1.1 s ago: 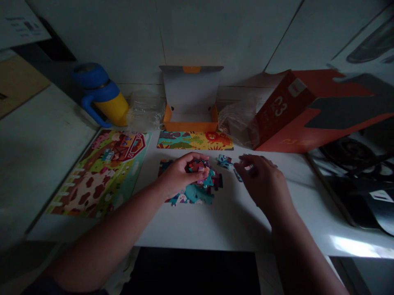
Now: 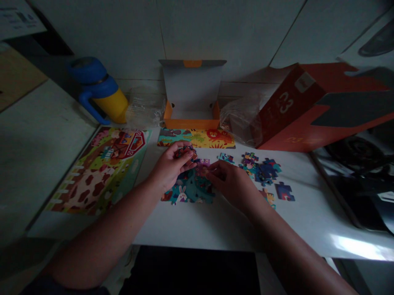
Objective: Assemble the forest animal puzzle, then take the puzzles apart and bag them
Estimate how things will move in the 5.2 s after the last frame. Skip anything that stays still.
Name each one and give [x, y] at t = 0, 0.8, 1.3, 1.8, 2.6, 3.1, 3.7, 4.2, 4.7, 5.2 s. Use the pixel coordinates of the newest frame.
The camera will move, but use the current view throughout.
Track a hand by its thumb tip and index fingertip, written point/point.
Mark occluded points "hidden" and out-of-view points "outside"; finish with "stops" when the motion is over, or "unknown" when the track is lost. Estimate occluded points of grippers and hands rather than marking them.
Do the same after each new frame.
handful of puzzle pieces: [186, 154] [186, 155] [187, 156] [198, 170] [196, 167] [195, 163] [179, 142] [178, 151] [187, 163] [156, 135]
brown bear head puzzle piece: hidden hidden hidden hidden hidden hidden hidden [186, 150] [205, 171] [189, 176]
left hand: [193, 153]/[190, 145] [195, 153]/[190, 147] [196, 154]/[191, 147] [206, 169]/[204, 162] [205, 165]/[201, 159] [194, 160]/[200, 151] [179, 142]/[177, 131] [184, 150]/[183, 140] [198, 167]/[199, 155] [160, 136]/[157, 121]
right hand: [208, 174]/[208, 174] [206, 174]/[208, 178] [221, 184]/[219, 172] [228, 188]/[222, 178] [225, 187]/[213, 180] unknown

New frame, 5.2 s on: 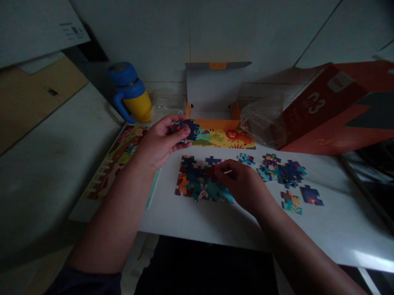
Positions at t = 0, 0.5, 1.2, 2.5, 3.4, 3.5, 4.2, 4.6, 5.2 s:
handful of puzzle pieces: [187, 131] [174, 139] [173, 138] [173, 139] [174, 139] [173, 139] [174, 139] [175, 142] [185, 151]
brown bear head puzzle piece: [212, 173] [171, 188] [171, 190] [173, 172] stops
left hand: [192, 132]/[187, 119] [180, 140]/[176, 131] [178, 139]/[174, 130] [178, 139]/[174, 131] [179, 139]/[174, 131] [179, 139]/[174, 131] [179, 139]/[174, 131] [182, 142]/[178, 133] [188, 146]/[188, 139]
right hand: [216, 172]/[214, 173] [180, 178]/[178, 184] [175, 199]/[172, 188] [183, 177]/[181, 174] [184, 175]/[182, 174] [184, 175]/[181, 175] [188, 172]/[181, 170] [192, 163]/[191, 157] [199, 152]/[201, 154]

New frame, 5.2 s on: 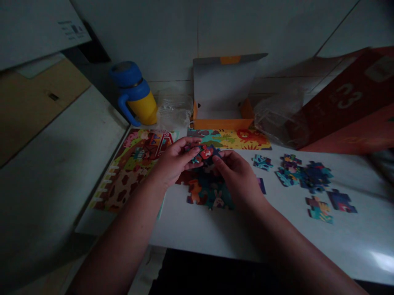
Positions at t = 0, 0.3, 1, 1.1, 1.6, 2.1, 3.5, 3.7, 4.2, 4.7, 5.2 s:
handful of puzzle pieces: [197, 156] [194, 152] [183, 143] [182, 141] [179, 139] [180, 142] [181, 143] [181, 143] [181, 143] [182, 143] [192, 157]
partly assembled forest puzzle: [220, 187] [220, 187] [223, 180] [222, 178] [242, 185] [238, 189] stops
navy puzzle piece with red animal: [209, 153] [210, 153] [172, 179] [172, 178] [193, 181] [220, 170] [180, 185] [181, 184] [183, 182] stops
left hand: [201, 150]/[200, 142] [196, 145]/[194, 138] [186, 137]/[179, 131] [184, 136]/[178, 130] [181, 134]/[175, 129] [182, 136]/[176, 130] [182, 136]/[177, 133] [182, 137]/[178, 133] [184, 137]/[179, 134] [184, 137]/[179, 134] [200, 151]/[200, 144]
right hand: [214, 156]/[215, 158] [216, 156]/[220, 152] [181, 184]/[179, 182] [177, 183]/[178, 181] [197, 185]/[200, 184] [220, 177]/[222, 166] [187, 194]/[184, 180] [186, 193]/[184, 180] [188, 192]/[187, 182] [195, 177]/[196, 172] [208, 156]/[209, 156]

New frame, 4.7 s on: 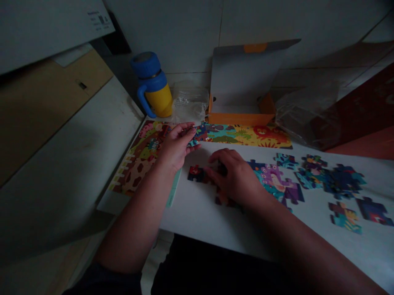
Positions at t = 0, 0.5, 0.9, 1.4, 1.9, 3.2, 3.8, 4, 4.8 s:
handful of puzzle pieces: [197, 135] [206, 149] [196, 137] [195, 136] [196, 137] [206, 147] [195, 136] stops
dark blue patterned puzzle piece: hidden [219, 147] [213, 151] [210, 161] [210, 162] hidden [211, 160] stops
brown bear body puzzle piece: hidden hidden [199, 132] [198, 131] [198, 132] [222, 147] [207, 178] [209, 195] [208, 192]
left hand: [200, 129]/[194, 125] [216, 143]/[215, 137] [201, 129]/[196, 125] [199, 128]/[194, 124] [200, 128]/[195, 124] [213, 141]/[212, 133] [200, 129]/[195, 125] stops
right hand: [208, 169]/[209, 164] [224, 149]/[224, 150] [220, 153]/[221, 149] [219, 162]/[215, 158] [220, 163]/[218, 158] [227, 147]/[229, 145] [218, 179]/[215, 173] [219, 194]/[217, 190] [212, 202]/[208, 193]

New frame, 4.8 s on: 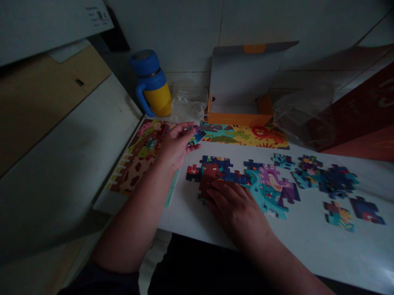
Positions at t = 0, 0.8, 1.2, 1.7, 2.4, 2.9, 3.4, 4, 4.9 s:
handful of puzzle pieces: [195, 136] [195, 136] [210, 148] [213, 147] [201, 139] [202, 138] [216, 144] [271, 191] [267, 208]
brown bear body puzzle piece: [206, 192] [206, 190] [214, 189] stops
teal and purple puzzle piece: [199, 136] [199, 136] [220, 148] [242, 151] [307, 210] [309, 211] [312, 211] [331, 221] [379, 245]
pink puzzle piece: hidden hidden hidden [219, 143] [210, 136] [212, 135] [232, 142] [329, 191] [307, 175]
green and yellow leaf puzzle piece: hidden hidden hidden hidden hidden hidden hidden [273, 192] [272, 209]
left hand: [199, 129]/[195, 125] [200, 129]/[196, 126] [217, 143]/[215, 136] [217, 143]/[216, 135] [206, 132]/[202, 128] [206, 133]/[202, 129] [224, 141]/[219, 135] [285, 203]/[278, 183] [271, 211]/[272, 195]
right hand: [210, 201]/[206, 192] [216, 200]/[208, 189] [232, 165]/[233, 155] [246, 151]/[243, 152] [310, 204]/[302, 203] [307, 202]/[304, 200] [303, 210]/[293, 204] [289, 194]/[281, 193] [304, 165]/[294, 163]

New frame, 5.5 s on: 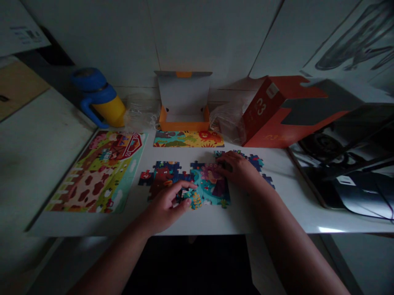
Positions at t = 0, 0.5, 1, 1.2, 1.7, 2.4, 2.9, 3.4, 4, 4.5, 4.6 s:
handful of puzzle pieces: [192, 198] [190, 205] [180, 207] [180, 203] [179, 207] [182, 204] [183, 204] [185, 206] [185, 213] [185, 209] [185, 209]
green and yellow leaf puzzle piece: [195, 199] [195, 206] [183, 206] [183, 203] [189, 205] [226, 204] [227, 200] hidden hidden hidden hidden
teal and white puzzle piece: hidden hidden hidden hidden hidden [185, 203] [186, 203] [190, 205] [201, 213] [213, 201] [213, 200]
left hand: [190, 200]/[194, 190] [190, 207]/[195, 196] [179, 208]/[179, 195] [179, 207]/[177, 194] [185, 205]/[183, 195] [182, 202]/[181, 192] [183, 203]/[182, 193] [189, 206]/[188, 196] [189, 209]/[193, 200] [186, 204]/[189, 196] [186, 204]/[190, 196]
right hand: [218, 168]/[215, 162] [221, 162]/[216, 158] [206, 204]/[199, 186] [207, 198]/[201, 184] [194, 207]/[199, 209] [234, 208]/[234, 207] [234, 204]/[233, 203] [207, 222]/[206, 204] [212, 226]/[208, 212] [223, 212]/[216, 203] [224, 211]/[217, 203]

